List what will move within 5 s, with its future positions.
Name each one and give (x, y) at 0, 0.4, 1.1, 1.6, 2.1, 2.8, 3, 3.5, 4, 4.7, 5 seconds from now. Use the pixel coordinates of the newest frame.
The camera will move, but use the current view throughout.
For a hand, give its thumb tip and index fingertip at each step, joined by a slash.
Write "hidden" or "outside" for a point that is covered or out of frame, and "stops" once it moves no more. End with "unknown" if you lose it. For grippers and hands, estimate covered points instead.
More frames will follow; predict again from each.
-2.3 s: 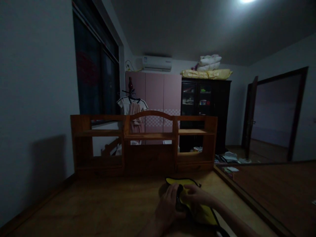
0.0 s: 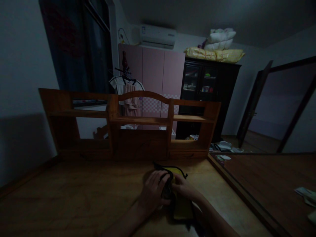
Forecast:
yellow and grey cleaning cloth: (181, 196) (180, 195) (178, 193) (179, 192) (179, 192) (178, 192) (177, 191) (177, 196) (175, 185) (173, 187) (173, 191)
round glass ashtray: (166, 188) (167, 187) (165, 185) (165, 186) (166, 187) (166, 187) (165, 186) (165, 186) (166, 177) (163, 179) (162, 177)
left hand: (169, 198)/(170, 176) (169, 197)/(170, 176) (171, 194)/(167, 173) (172, 196)/(167, 173) (172, 197)/(168, 174) (172, 198)/(169, 174) (171, 197)/(168, 173) (171, 200)/(171, 173) (168, 182)/(166, 165) (163, 174)/(163, 165) (161, 175)/(161, 168)
right hand: (171, 187)/(166, 173) (168, 183)/(165, 171) (169, 181)/(167, 169) (169, 180)/(166, 176) (170, 181)/(166, 177) (172, 179)/(170, 178) (172, 180)/(168, 175) (171, 182)/(167, 171) (176, 175)/(172, 171) (173, 177)/(171, 174) (171, 180)/(168, 171)

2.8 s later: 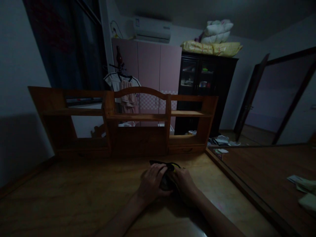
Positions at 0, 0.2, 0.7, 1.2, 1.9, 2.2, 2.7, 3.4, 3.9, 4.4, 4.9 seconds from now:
yellow and grey cleaning cloth: (178, 184) (177, 184) (177, 189) (174, 178) (172, 180) (172, 184) (177, 189) (177, 183) (180, 188) stops
round glass ashtray: (165, 180) (165, 179) (165, 179) (166, 171) (162, 173) (161, 172) (161, 175) (160, 173) (161, 173) (161, 174) (163, 171)
left hand: (172, 190)/(168, 168) (171, 189)/(167, 167) (171, 193)/(170, 166) (167, 176)/(165, 159) (162, 169)/(162, 160) (160, 169)/(160, 162) (165, 174)/(161, 170) (162, 173)/(159, 171) (157, 167)/(156, 164) (156, 167)/(159, 164) (166, 180)/(164, 158)
right hand: (171, 173)/(169, 172) (171, 173)/(167, 169) (171, 175)/(166, 166) (175, 169)/(171, 165) (172, 171)/(170, 168) (170, 173)/(167, 165) (171, 175)/(165, 167) (172, 173)/(172, 175) (171, 172)/(166, 169) (170, 170)/(167, 171) (171, 168)/(169, 166)

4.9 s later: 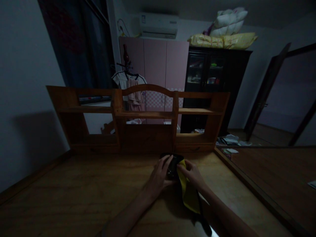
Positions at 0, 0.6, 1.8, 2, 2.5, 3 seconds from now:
yellow and grey cleaning cloth: (188, 187) (187, 184) (186, 185) (184, 184) (195, 166) (265, 185)
round glass ashtray: (171, 169) (169, 170) (172, 170) (171, 168) (168, 168) (193, 162)
left hand: (174, 178)/(172, 156) (167, 175)/(170, 157) (170, 179)/(173, 160) (167, 176)/(172, 158) (174, 175)/(168, 158) (197, 173)/(192, 156)
right hand: (178, 166)/(177, 164) (181, 165)/(179, 166) (179, 167)/(174, 163) (179, 163)/(172, 162) (199, 153)/(193, 155) (275, 179)/(271, 171)

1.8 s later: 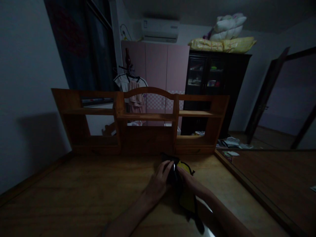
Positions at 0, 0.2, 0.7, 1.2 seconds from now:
yellow and grey cleaning cloth: (186, 188) (184, 187) (195, 168) (265, 188)
round glass ashtray: (172, 172) (171, 171) (168, 170) (193, 165)
left hand: (170, 181)/(173, 162) (167, 179)/(172, 161) (174, 178)/(168, 161) (197, 175)/(192, 158)
right hand: (179, 169)/(174, 165) (179, 166)/(172, 164) (199, 156)/(193, 157) (275, 182)/(270, 174)

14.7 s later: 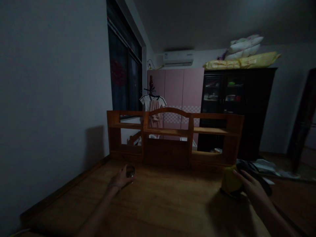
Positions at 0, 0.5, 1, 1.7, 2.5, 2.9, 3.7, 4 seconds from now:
yellow and grey cleaning cloth: hidden (206, 187) (200, 185) (192, 182) (189, 182) stops
round glass ashtray: (147, 173) (154, 172) (176, 183) (179, 187) stops

